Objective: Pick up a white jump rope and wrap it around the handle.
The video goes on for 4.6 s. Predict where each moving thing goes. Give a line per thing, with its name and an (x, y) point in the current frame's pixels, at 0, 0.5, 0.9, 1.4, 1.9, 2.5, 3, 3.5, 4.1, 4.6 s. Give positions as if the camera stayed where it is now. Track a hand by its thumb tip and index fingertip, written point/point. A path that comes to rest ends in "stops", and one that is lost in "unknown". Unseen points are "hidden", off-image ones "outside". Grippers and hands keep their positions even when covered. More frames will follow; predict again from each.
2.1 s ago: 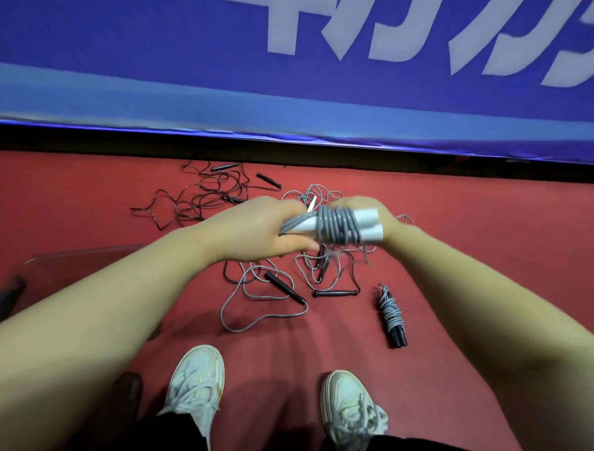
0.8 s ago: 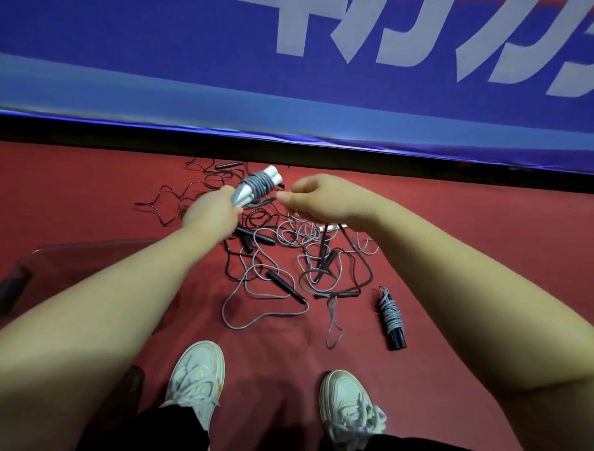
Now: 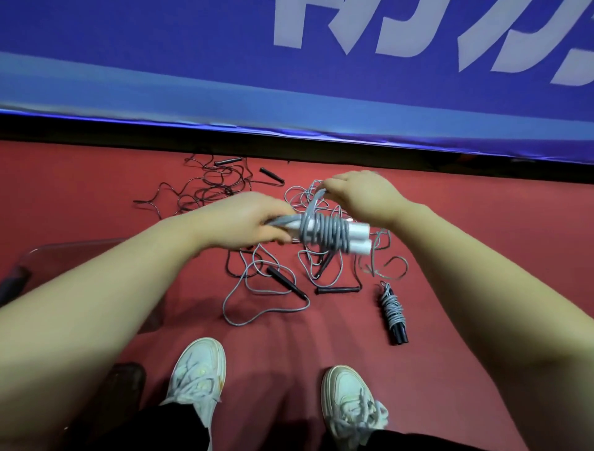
white-handled jump rope with gray cord: (326, 232) (305, 150) (330, 182) (270, 146) (289, 220) (324, 217) (275, 144) (257, 186) (327, 260) (310, 159)
left hand: (290, 238)/(293, 233) (279, 182)/(277, 182) (293, 205)/(292, 205) (258, 169)/(255, 172) (261, 225)/(258, 213) (295, 234)/(288, 229) (254, 177)/(260, 177) (240, 194)/(233, 190) (291, 260)/(287, 255) (272, 178)/(269, 160)
right hand: (326, 196)/(325, 191) (319, 165)/(319, 177) (334, 190)/(337, 192) (290, 231)/(295, 231) (288, 163)/(292, 155) (315, 202)/(321, 213) (276, 218)/(285, 221) (277, 185)/(271, 182) (301, 205)/(297, 202) (286, 211)/(286, 210)

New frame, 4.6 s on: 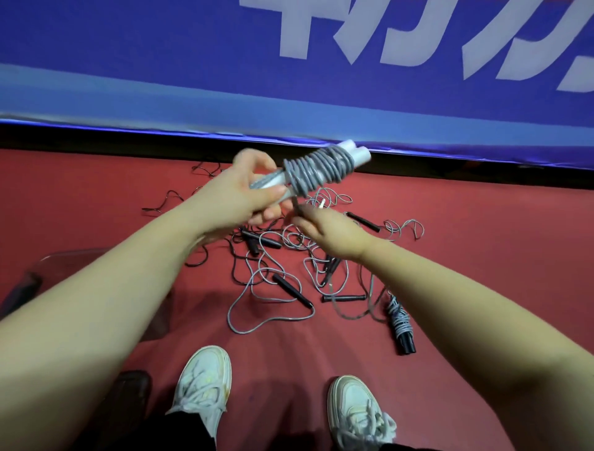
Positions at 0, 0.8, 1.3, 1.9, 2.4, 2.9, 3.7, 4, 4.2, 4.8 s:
white-handled jump rope with gray cord: (316, 169) (281, 207) (295, 220) (298, 210) (255, 135) (236, 141) (265, 144) (272, 166) (285, 162) (250, 157)
left hand: (279, 188)/(276, 171) (259, 214)/(278, 197) (287, 221)/(288, 216) (298, 235)/(303, 197) (265, 160)/(242, 123) (252, 153)/(228, 131) (249, 155)/(246, 139) (272, 202)/(260, 167) (273, 195)/(260, 169) (250, 198)/(247, 179)
right hand: (292, 220)/(292, 219) (287, 187)/(282, 147) (299, 207)/(311, 201) (298, 203)/(310, 132) (342, 135)/(334, 162) (280, 187)/(274, 218) (307, 136)/(318, 156) (303, 145)/(316, 163) (316, 139)/(329, 160) (288, 188)/(285, 209)

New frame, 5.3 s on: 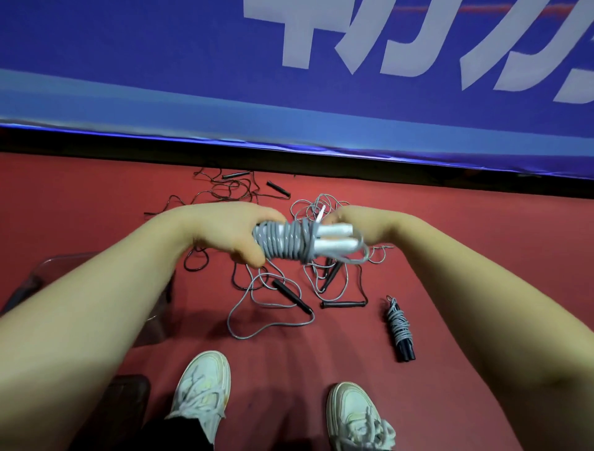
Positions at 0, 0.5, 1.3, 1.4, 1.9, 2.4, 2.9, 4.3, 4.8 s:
white-handled jump rope with gray cord: (290, 240) (281, 223) (279, 210) (286, 233) (288, 224) (279, 169) (274, 155) (260, 192) (267, 204)
left hand: (256, 264)/(279, 246) (263, 248)/(261, 232) (253, 256)/(265, 233) (251, 276)/(266, 248) (274, 254)/(274, 241) (281, 220)/(281, 198) (285, 212)/(271, 195) (212, 210)/(223, 193) (239, 212)/(245, 198)
right hand: (322, 250)/(324, 248) (312, 200)/(316, 209) (301, 214)/(306, 224) (319, 232)/(314, 236) (314, 203)/(318, 206) (305, 142)/(317, 147) (304, 117)/(296, 56) (313, 153)/(298, 208) (328, 185)/(288, 214)

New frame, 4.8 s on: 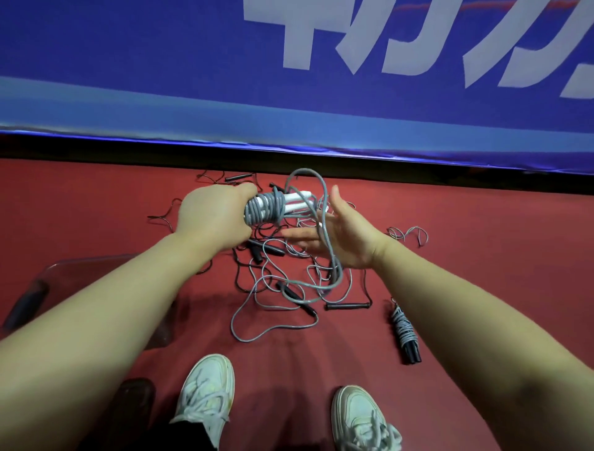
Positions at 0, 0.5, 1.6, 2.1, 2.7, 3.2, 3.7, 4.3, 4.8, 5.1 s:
white-handled jump rope with gray cord: (268, 207) (246, 207) (278, 248) (269, 203) (295, 284) (271, 183) (255, 145) (257, 180) (264, 179) (262, 183)
left hand: (240, 216)/(246, 201) (211, 212)/(217, 199) (256, 266)/(257, 251) (253, 252)/(256, 225) (254, 297)/(267, 282) (276, 232)/(271, 208) (264, 211)/(278, 186) (241, 235)/(245, 210) (256, 219)/(248, 203) (253, 222)/(243, 205)
right hand: (329, 187)/(289, 216) (283, 187)/(277, 224) (310, 227)/(312, 238) (295, 214)/(303, 233) (309, 260)/(316, 265) (292, 159)/(275, 140) (287, 109)/(293, 108) (295, 146)/(298, 142) (309, 162)/(299, 152) (303, 163)/(314, 147)

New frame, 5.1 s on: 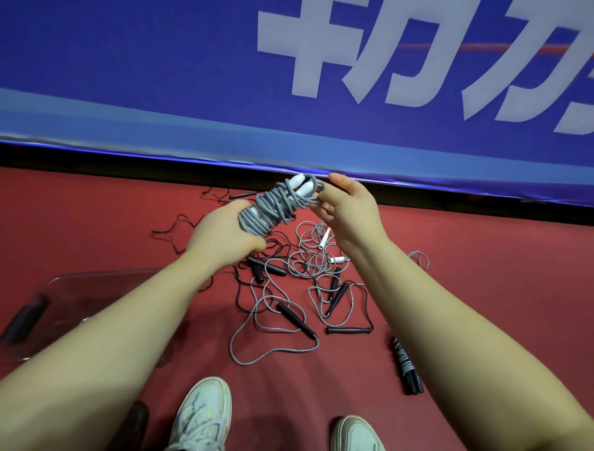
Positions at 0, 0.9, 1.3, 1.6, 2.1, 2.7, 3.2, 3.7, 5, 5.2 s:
white-handled jump rope with gray cord: (274, 207) (287, 220) (284, 215) (284, 222) (279, 230) (281, 231) (290, 235) stops
left hand: (262, 245)/(254, 228) (263, 250)/(299, 193) (262, 255)/(295, 209) (263, 257)/(291, 216) (281, 263)/(290, 208) (279, 264)/(299, 213) (297, 262)/(296, 223) (281, 257)/(291, 220) (286, 262)/(291, 217) (287, 261)/(288, 216)
right hand: (314, 191)/(325, 175) (312, 203)/(317, 194) (309, 200)/(307, 193) (310, 210)/(308, 199) (308, 206)/(319, 194) (312, 218)/(319, 197) (315, 224)/(317, 215) (314, 230)/(313, 222) (318, 194)/(315, 205) (320, 200)/(319, 204)

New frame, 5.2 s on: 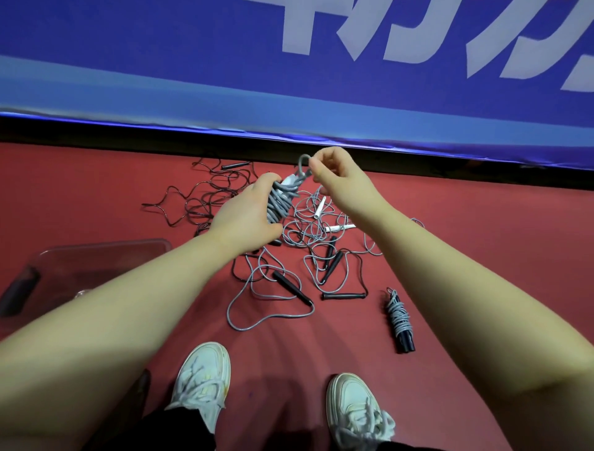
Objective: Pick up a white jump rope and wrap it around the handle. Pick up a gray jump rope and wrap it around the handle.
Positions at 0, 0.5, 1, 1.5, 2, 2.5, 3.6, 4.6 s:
white-handled jump rope with gray cord: (282, 197) (280, 193) (317, 182) (439, 224) (433, 301) (423, 310) (411, 322) (411, 322)
gray jump rope with black handles: (282, 286) (282, 286) (282, 286) (282, 286) (282, 286) (282, 286) (281, 282) (286, 234)
left hand: (278, 224)/(278, 178) (291, 218)/(275, 171) (322, 203)/(304, 159) (388, 237)/(379, 197) (394, 287)/(388, 254) (367, 293)/(362, 266) (272, 299)/(268, 294) (297, 242)/(294, 255)
right hand: (311, 158)/(310, 164) (285, 190)/(285, 193) (307, 171)/(301, 180) (400, 214)/(405, 217) (416, 302)/(427, 302) (414, 311)/(426, 312) (304, 310)/(312, 297) (315, 211)/(317, 215)

